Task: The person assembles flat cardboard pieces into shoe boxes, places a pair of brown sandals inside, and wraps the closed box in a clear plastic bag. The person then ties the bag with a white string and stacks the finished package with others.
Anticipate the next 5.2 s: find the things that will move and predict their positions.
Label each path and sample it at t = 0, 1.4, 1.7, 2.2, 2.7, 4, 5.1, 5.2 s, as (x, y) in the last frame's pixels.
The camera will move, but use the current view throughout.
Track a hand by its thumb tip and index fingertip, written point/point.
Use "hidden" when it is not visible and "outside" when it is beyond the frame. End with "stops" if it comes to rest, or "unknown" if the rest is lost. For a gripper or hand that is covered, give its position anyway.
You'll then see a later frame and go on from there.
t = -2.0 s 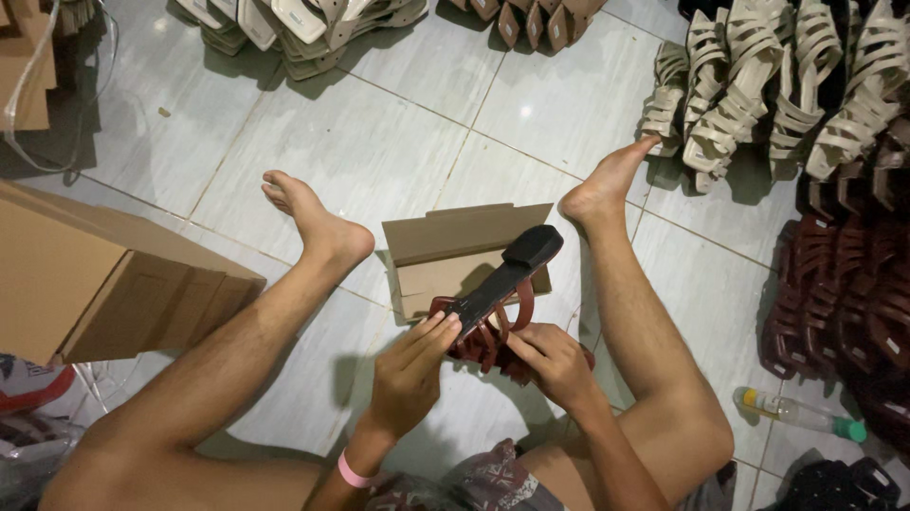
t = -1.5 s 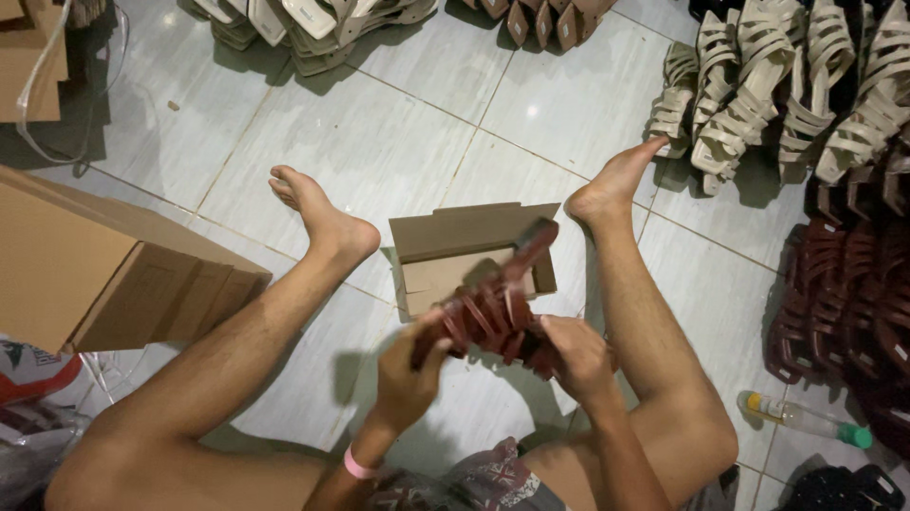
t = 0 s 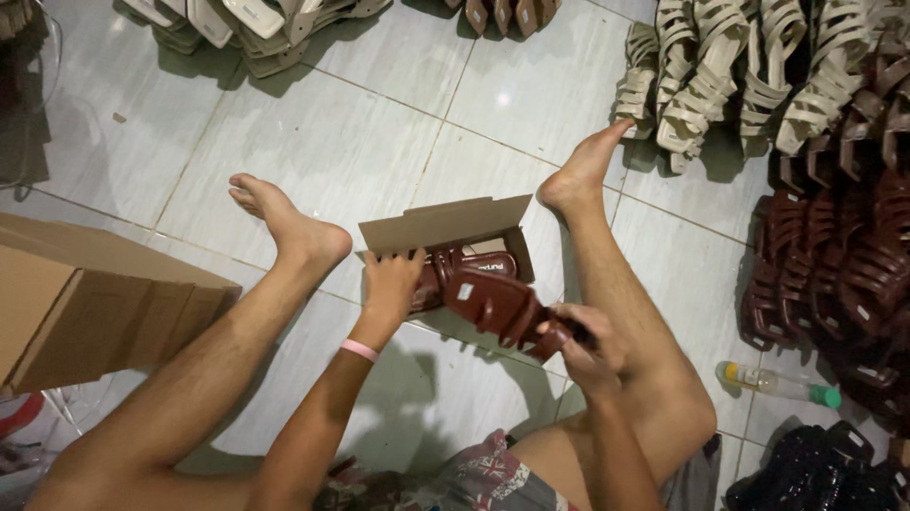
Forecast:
dark brown strappy sandal: (452, 271) (423, 286) (423, 286) (423, 286) hidden hidden hidden hidden
dark brown strappy sandal: (515, 315) (466, 300) (479, 317) (472, 312) (460, 287) (432, 282) stops
cardboard shoe box: (452, 263) (452, 263) (452, 263) (452, 263) (452, 263) (441, 278) stops
left hand: (411, 286)/(415, 255) (386, 352)/(402, 333) (419, 360)/(414, 326) (453, 375)/(471, 359) (414, 316)/(428, 269) (368, 307)/(358, 266) (386, 316)/(361, 262) (386, 317)/(362, 268)
right hand: (554, 321)/(570, 309) (524, 317)/(550, 284) (552, 314)/(515, 283) (473, 351)/(479, 298) (486, 314)/(468, 251) (518, 273)/(512, 259) (493, 308)/(502, 254) (488, 301)/(497, 250)

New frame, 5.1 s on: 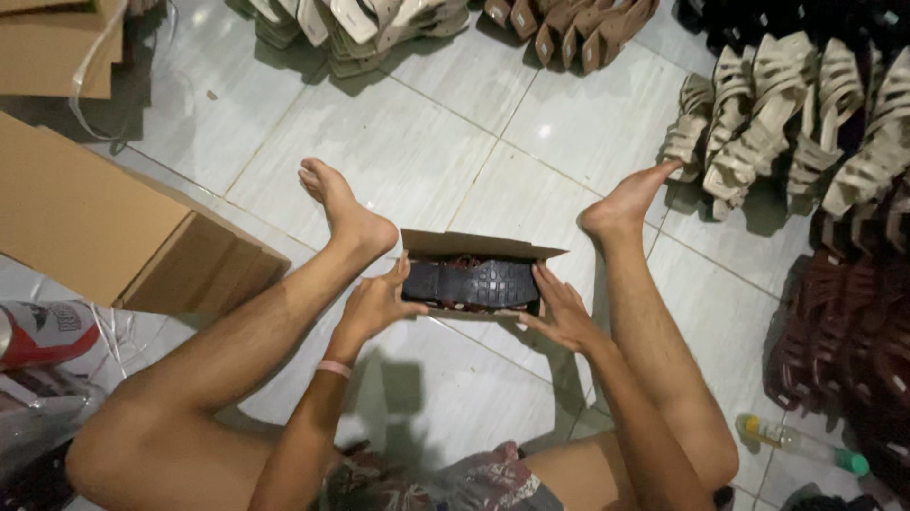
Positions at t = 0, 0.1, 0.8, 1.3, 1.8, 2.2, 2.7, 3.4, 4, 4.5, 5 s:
cardboard shoe box: (475, 280) (472, 283) (470, 279) (470, 279) (475, 273) (476, 276) (475, 280) (8, 69) outside (250, 165) (419, 150)
stack of cardboard shoe boxes: (142, 234) (142, 234) (142, 234) (142, 234) (142, 234) (142, 234) (142, 234) (142, 234) (153, 224) (268, 254) (393, 238)
left hand: (421, 313)/(404, 259) (421, 314)/(404, 264) (425, 310)/(407, 261) (414, 296)/(391, 253) (442, 303)/(450, 294) (437, 307)/(448, 296) (430, 316)/(446, 299) (165, 274)/(112, 250) (164, 241)/(124, 213) (226, 254)/(201, 230) (306, 279)/(283, 246)
right hand: (522, 322)/(537, 271) (519, 314)/(534, 267) (452, 258)/(454, 204) (475, 315)/(454, 282) (507, 316)/(484, 285) (523, 316)/(493, 292) (503, 319)/(493, 269) (76, 155)/outside (109, 170)/(88, 78) (392, 235)/(383, 228) (465, 206)/(443, 205)

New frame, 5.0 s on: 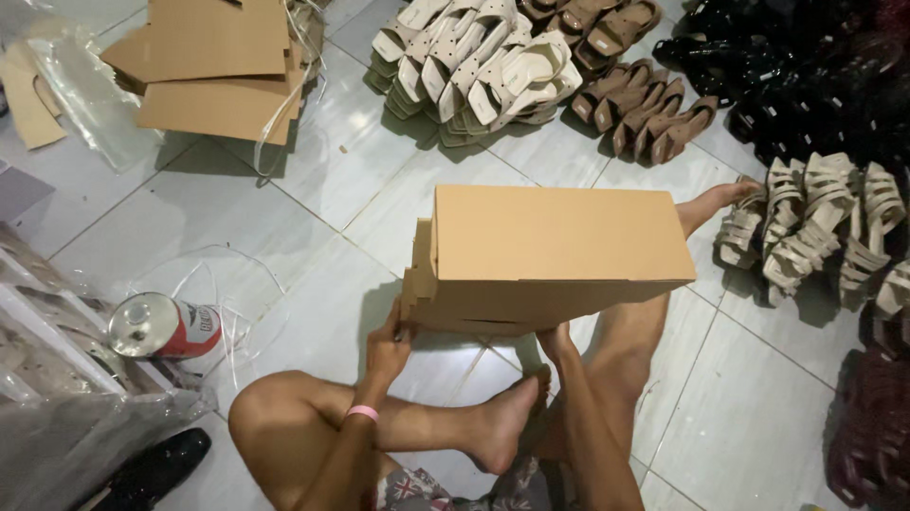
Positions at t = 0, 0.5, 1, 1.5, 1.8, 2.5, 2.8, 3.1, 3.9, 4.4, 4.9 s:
dark brown strappy sandal: hidden hidden hidden hidden hidden (294, 383) (293, 389) (294, 393) (316, 391) (314, 372) (316, 361)
cardboard shoe box: (560, 241) (541, 240) (550, 242) (253, 371) (286, 370) (281, 375) (305, 357) (321, 347) (305, 371) (307, 355) (312, 344)
stack of cardboard shoe boxes: (505, 305) (500, 306) (520, 250) stops
left hand: (407, 326)/(396, 293) (412, 330)/(406, 303) (463, 305)/(406, 214) (247, 407)/(173, 370) (274, 406)/(233, 355) (244, 339)/(245, 357) (252, 328)/(257, 346) (256, 332)/(258, 342) (250, 399)/(241, 376) (271, 405)/(242, 379) (285, 403)/(254, 377)
right hand: (554, 290)/(531, 285) (553, 291)/(531, 285) (713, 270)/(678, 245) (362, 361)/(375, 284) (359, 369)/(350, 305) (337, 330)/(318, 318) (339, 387)/(301, 362) (337, 393)/(301, 365) (362, 396)/(362, 357) (386, 384)/(382, 345) (390, 342)/(374, 315)

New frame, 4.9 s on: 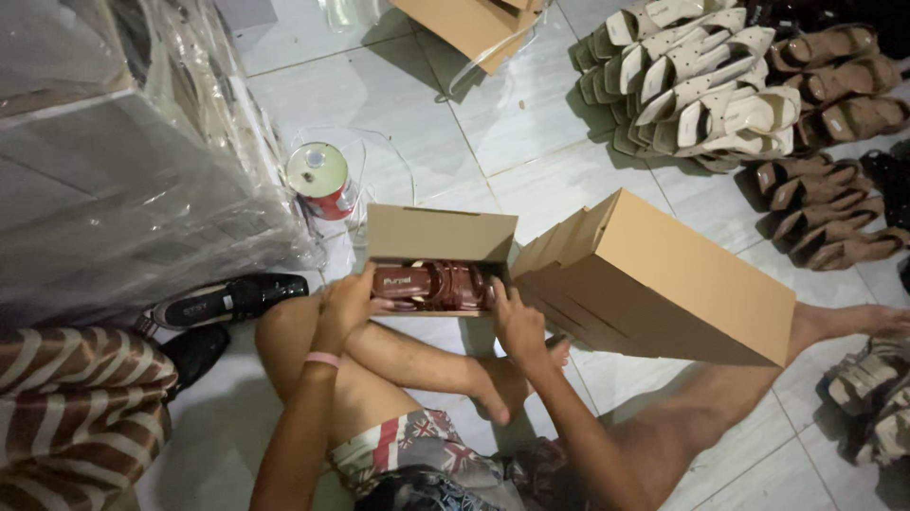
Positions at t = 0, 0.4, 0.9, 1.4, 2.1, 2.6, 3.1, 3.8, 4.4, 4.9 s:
dark brown strappy sandal: (432, 285) (436, 275) (438, 287) (438, 287) (429, 275) (545, 283) (749, 298) (773, 277) stops
cardboard shoe box: (438, 270) (444, 252) (454, 262) (452, 268) (449, 265) (738, 363) outside outside stops
stack of cardboard shoe boxes: (654, 287) (654, 287) (654, 287) (654, 287) (654, 287) (654, 287) (654, 287) (596, 333) (626, 321) (626, 321)
left hand: (389, 305)/(373, 268) (383, 284)/(365, 253) (378, 292)/(381, 257) (393, 310)/(381, 257) (394, 305)/(361, 236) (456, 294)/(441, 189) (656, 320)/(675, 229) (577, 288)/(587, 246) (647, 305)/(648, 220) (715, 277)/(721, 164)
right hand: (500, 306)/(499, 275) (493, 303)/(494, 287) (511, 314)/(514, 287) (495, 316)/(506, 287) (475, 334)/(507, 273) (597, 383)/(686, 338) (720, 383)/(748, 376) (715, 371)/(685, 335) (841, 452)/(890, 412) (853, 384)/(908, 340)

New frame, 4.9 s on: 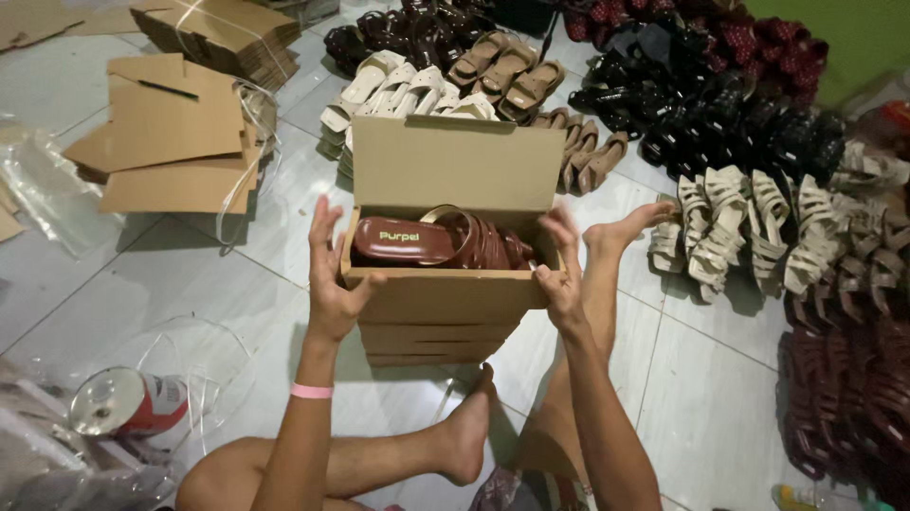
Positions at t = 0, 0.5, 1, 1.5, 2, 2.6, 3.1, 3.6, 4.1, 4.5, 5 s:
cardboard shoe box: (451, 238) (451, 239) (449, 238) (431, 256) (475, 218) stops
bundle of clear plastic bags: (54, 192) (54, 192) (54, 192) (54, 192) (54, 192) (54, 192) outside outside (100, 317) (51, 342) (106, 337)
clear plastic bag: hidden hidden hidden hidden hidden hidden hidden hidden hidden (172, 312) (130, 302)
left hand: (387, 280)/(333, 211) (382, 262)/(367, 231) (374, 278)/(374, 234) (414, 217)/(369, 229) (218, 286)/(211, 271) (248, 361)/(215, 348) (234, 357)/(204, 339) (238, 355)/(207, 333) (211, 380)/(241, 371) (170, 365)/(198, 354) (154, 399)/(174, 373)
right hand: (537, 273)/(542, 226) (529, 261)/(529, 217) (533, 272)/(518, 251) (501, 277)/(503, 219) (412, 301)/(408, 240) (93, 228)/(89, 192) (88, 222)/(87, 214) (128, 245)/(138, 246) (240, 332)/(250, 333) (234, 351)/(248, 348) (162, 303)/(155, 297)

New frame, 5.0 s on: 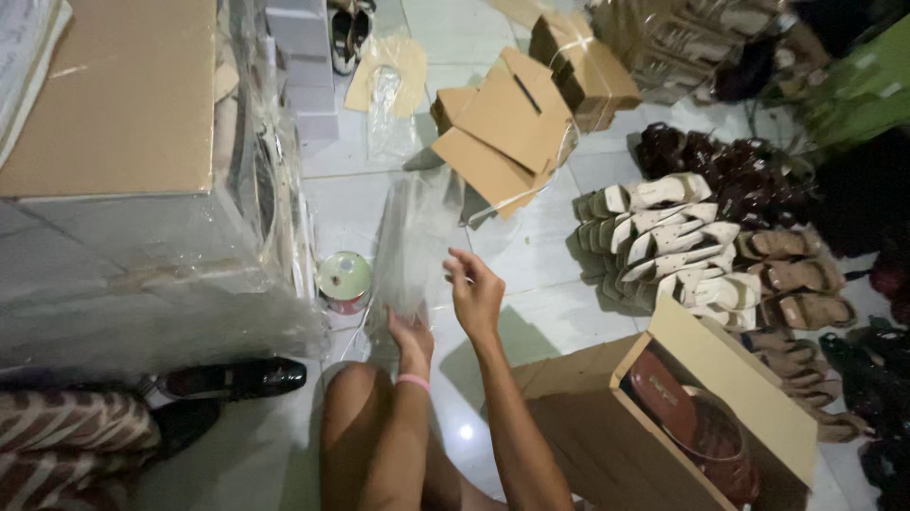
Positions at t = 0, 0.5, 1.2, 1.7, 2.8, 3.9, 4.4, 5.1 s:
bundle of clear plastic bags: (408, 248) (402, 239) outside outside hidden hidden hidden hidden
clear plastic bag: (438, 241) (546, 377) (577, 441) (572, 445) outside outside (727, 498) (717, 487)
left hand: (381, 289)/(397, 277) (400, 265)/(398, 267) outside outside outside outside/(669, 508) (622, 426)/(624, 416) (703, 324)/(659, 311)
right hand: (453, 257)/(451, 248) (679, 283)/(701, 295) (663, 376)/(659, 367) (703, 349)/(719, 338) outside outside outside outside

